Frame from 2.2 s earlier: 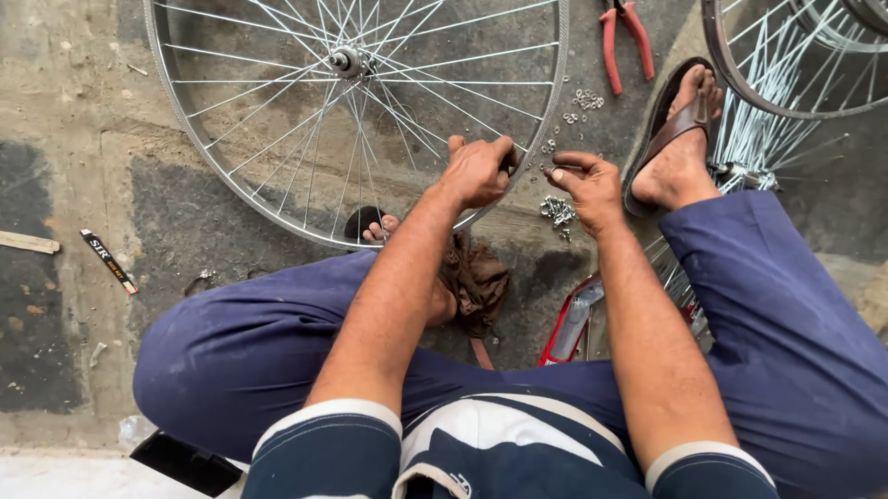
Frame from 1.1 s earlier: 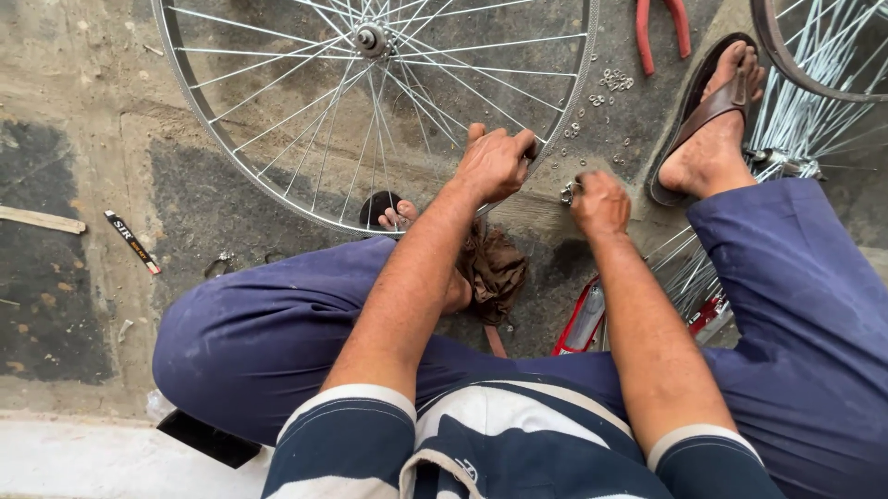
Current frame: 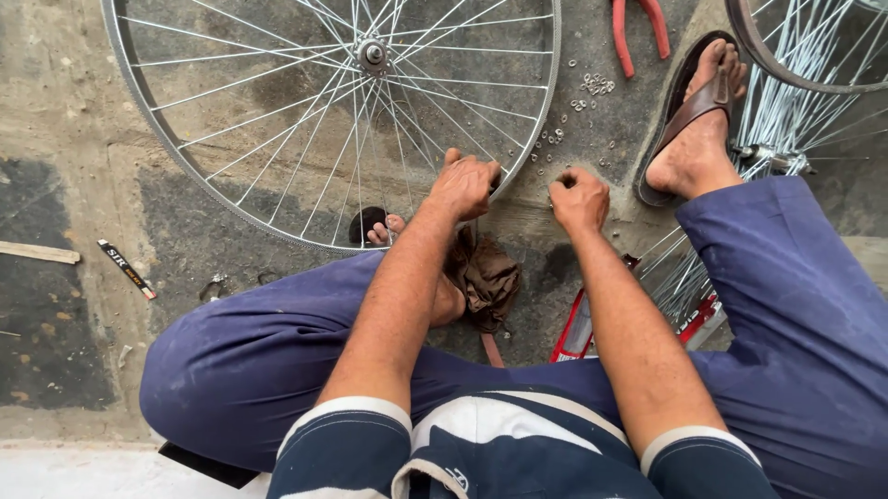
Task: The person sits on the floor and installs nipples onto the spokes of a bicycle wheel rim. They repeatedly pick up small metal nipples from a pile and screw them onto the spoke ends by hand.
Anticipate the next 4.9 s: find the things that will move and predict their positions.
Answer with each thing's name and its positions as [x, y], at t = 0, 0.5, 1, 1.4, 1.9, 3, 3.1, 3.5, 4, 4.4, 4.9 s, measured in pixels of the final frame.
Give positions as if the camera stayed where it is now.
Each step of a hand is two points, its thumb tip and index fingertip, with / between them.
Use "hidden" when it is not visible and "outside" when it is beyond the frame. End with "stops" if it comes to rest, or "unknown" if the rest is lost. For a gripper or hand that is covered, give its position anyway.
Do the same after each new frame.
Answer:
silver spoked bicycle wheel: [372, 57] [379, 52] [371, 40] [347, 52] [343, 61] [340, 63] [333, 65] [360, 62] [368, 66] [348, 48] [349, 45]
small metal spoke nipple: hidden [527, 179] [515, 195] [530, 178] hidden hidden hidden hidden hidden hidden hidden
left hand: [465, 190]/[488, 189] [476, 189]/[493, 181] [500, 176]/[509, 173] [503, 171]/[512, 177] [504, 169]/[507, 178] [504, 169]/[504, 176] [501, 168]/[502, 175] [481, 158]/[442, 147] [493, 186]/[481, 187] [500, 150]/[491, 141] [502, 149]/[495, 144]
right hand: [558, 184]/[561, 181] [532, 178]/[531, 169] [514, 198]/[516, 181] [525, 179]/[527, 170] [523, 181]/[523, 175] [523, 178]/[521, 173] [521, 181]/[519, 175] [533, 169]/[531, 155] [537, 161]/[536, 147] [524, 176]/[531, 164] [518, 174]/[532, 164]

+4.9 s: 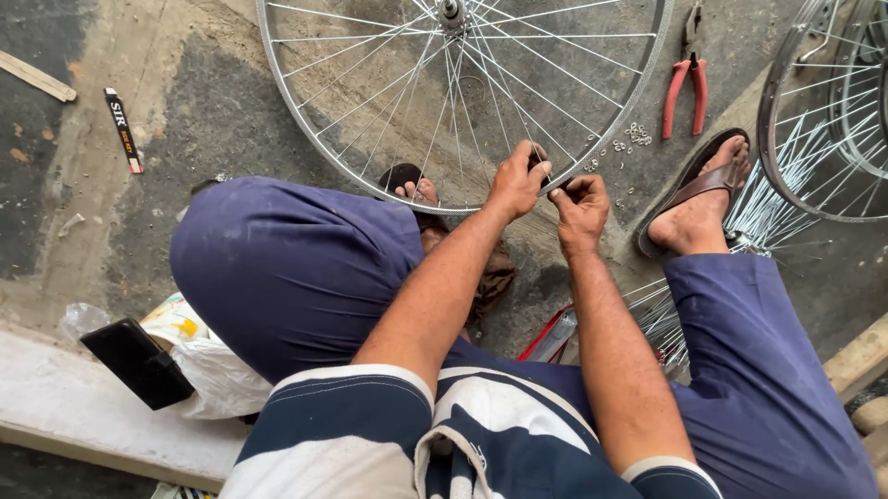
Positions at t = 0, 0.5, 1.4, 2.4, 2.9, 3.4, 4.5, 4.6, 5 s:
silver spoked bicycle wheel: [451, 14] [456, 25] [475, 23] [451, 22] [442, 26] [442, 18] [466, 5] [468, 12] [464, 13]
left hand: [547, 163]/[540, 157] [555, 164]/[547, 156] [565, 182]/[577, 165] [557, 189]/[562, 174] [545, 180]/[556, 162] [539, 178]/[552, 160] [551, 175]/[560, 160] [549, 179]/[561, 161] [536, 186]/[556, 164]
right hand: [552, 191]/[569, 185] [554, 194]/[567, 184] [565, 195]/[567, 190] [556, 197]/[566, 187] [548, 199]/[570, 183] [560, 184]/[578, 167] [597, 149]/[594, 141] [598, 146]/[595, 140] [596, 137]/[597, 131]

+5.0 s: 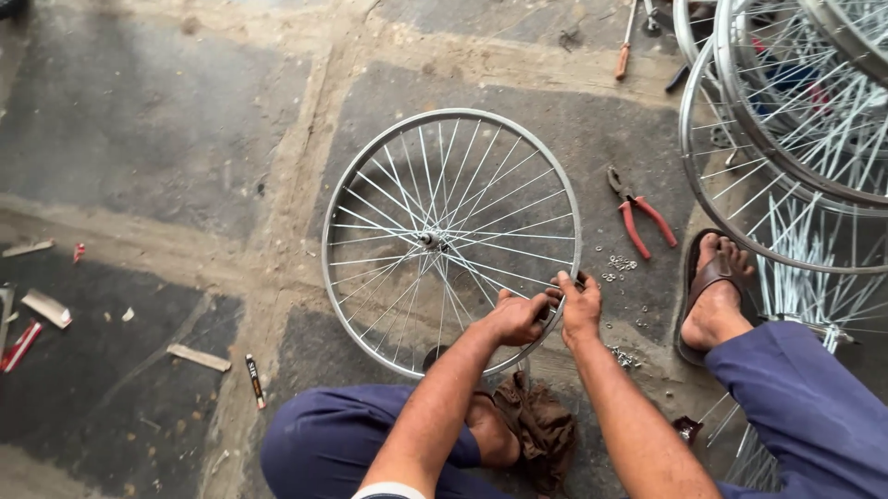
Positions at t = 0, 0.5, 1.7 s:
silver spoked bicycle wheel: [434, 241] [439, 239] outside
left hand: [535, 329]/[543, 306] [534, 330]/[539, 313] [520, 317]/[523, 309]
right hand: [563, 275]/[568, 271] [554, 274]/[561, 276] [755, 127]/[734, 132]

